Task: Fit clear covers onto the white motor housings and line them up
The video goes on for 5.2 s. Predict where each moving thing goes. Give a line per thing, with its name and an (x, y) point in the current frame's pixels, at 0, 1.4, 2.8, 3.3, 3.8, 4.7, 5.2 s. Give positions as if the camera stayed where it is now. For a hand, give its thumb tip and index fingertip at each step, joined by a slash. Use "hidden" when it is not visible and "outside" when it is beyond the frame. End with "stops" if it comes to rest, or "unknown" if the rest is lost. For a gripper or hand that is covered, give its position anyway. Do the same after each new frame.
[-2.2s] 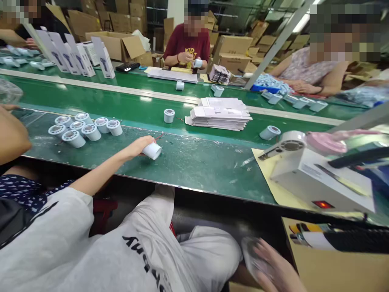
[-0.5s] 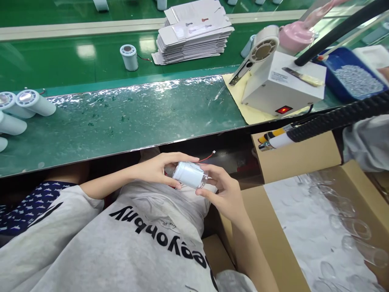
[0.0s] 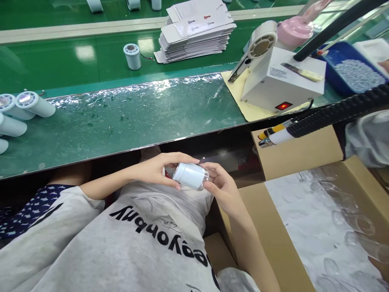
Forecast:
white motor housing: (190, 175) (188, 176) (144, 51) stops
white motor housing: (35, 104) (35, 104) (35, 104) (14, 118) (147, 141) (187, 163) (188, 162)
left hand: (183, 192)/(202, 164) (184, 187)/(195, 160) (98, 70)/(87, 59) (61, 109)/(41, 104) (146, 120)/(155, 139) (187, 179)/(198, 156) (186, 178)/(198, 149)
right hand: (201, 181)/(199, 167) (190, 189)/(192, 174) unknown

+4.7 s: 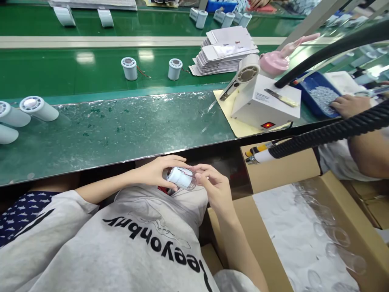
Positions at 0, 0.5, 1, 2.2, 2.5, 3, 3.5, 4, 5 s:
white motor housing: (180, 178) (181, 177) (181, 182) (232, 164) (232, 164) (216, 180) (210, 193) (205, 196) (206, 193)
clear plastic cover: (190, 180) (189, 180) (190, 185) (233, 171) (233, 171) (225, 188) (220, 198) (214, 201) (215, 196)
left hand: (179, 193)/(190, 169) (178, 193)/(191, 164) (176, 199)/(195, 171) (242, 163)/(238, 155) (241, 165)/(238, 154) (207, 191)/(224, 167) (200, 207)/(226, 183) (196, 210)/(220, 188) (198, 209)/(218, 181)
right hand: (194, 172)/(194, 184) (186, 193)/(189, 177) (188, 196)/(192, 178) (243, 176)/(235, 170) (243, 175)/(234, 168) (216, 196)/(225, 184) (221, 206)/(221, 188) (227, 191)/(210, 191) (212, 208)/(213, 183)

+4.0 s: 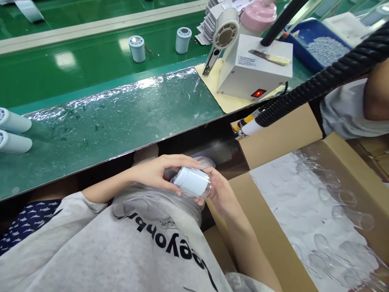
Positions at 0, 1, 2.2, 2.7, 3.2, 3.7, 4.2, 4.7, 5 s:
white motor housing: (191, 182) (193, 178) (107, 60) (123, 60) stops
white motor housing: hidden hidden hidden (17, 151) (111, 146) (167, 158) (172, 162) (174, 162) (175, 166)
clear plastic cover: hidden hidden hidden hidden (205, 164) (184, 161) (183, 164) (183, 164) (183, 167)
left hand: (182, 198)/(204, 171) (183, 197)/(202, 164) (117, 65)/(107, 49) (20, 127)/outside (103, 135)/(118, 139) (174, 157)/(176, 153) (174, 176)/(183, 154) (171, 178)/(182, 149) (170, 183)/(185, 154)
right hand: (211, 173)/(199, 176) (199, 192)/(199, 167) unknown

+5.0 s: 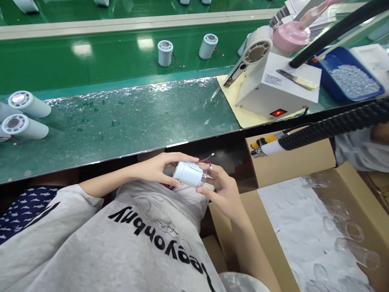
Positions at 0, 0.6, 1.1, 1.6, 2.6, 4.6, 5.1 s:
white motor housing: (188, 174) (190, 177) (216, 161) (230, 159) (204, 183) hidden (156, 60)
white motor housing: (25, 127) (25, 127) (25, 127) (25, 127) (25, 127) (25, 127) (26, 140)
clear plastic cover: (197, 176) (199, 180) (221, 171) (234, 169) (217, 189) hidden hidden
left hand: (183, 190)/(201, 163) (182, 193)/(203, 167) (222, 166)/(224, 148) (245, 163)/(241, 150) (202, 200)/(220, 175) (94, 66)/(76, 62) (39, 121)/(9, 130)
right hand: (194, 187)/(198, 168) (201, 180)/(199, 170) (232, 168)/(224, 163) (247, 168)/(234, 163) (224, 177)/(204, 192) unknown

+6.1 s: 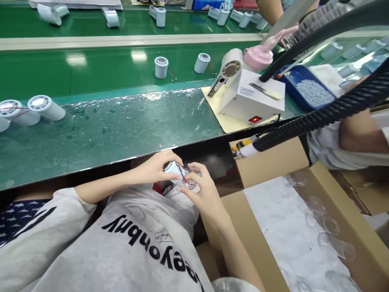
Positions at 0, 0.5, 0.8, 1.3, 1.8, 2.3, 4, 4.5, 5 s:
white motor housing: (174, 171) (181, 176) (183, 176) (185, 183) (185, 184) (185, 185) hidden (143, 68) (143, 68)
white motor housing: (46, 108) (46, 108) (46, 108) (46, 108) (46, 108) (46, 108) hidden (48, 113) (119, 116)
clear plastic cover: (189, 178) (191, 177) (192, 180) (193, 186) (194, 187) (194, 188) hidden hidden hidden
left hand: (182, 179)/(184, 169) (178, 188)/(190, 166) (179, 188)/(190, 162) (178, 198)/(197, 172) (177, 199)/(197, 174) (177, 200)/(197, 176) unknown
right hand: (180, 183)/(182, 182) (193, 175)/(193, 181) (187, 189)/(189, 177) (194, 190)/(193, 176) (200, 180)/(193, 178) (199, 172)/(184, 183) unknown

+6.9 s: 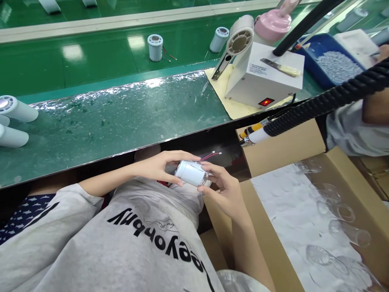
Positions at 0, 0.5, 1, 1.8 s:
right hand: (195, 187)/(200, 169) (202, 181)/(201, 168) (206, 173)/(198, 173) (213, 171)/(189, 175)

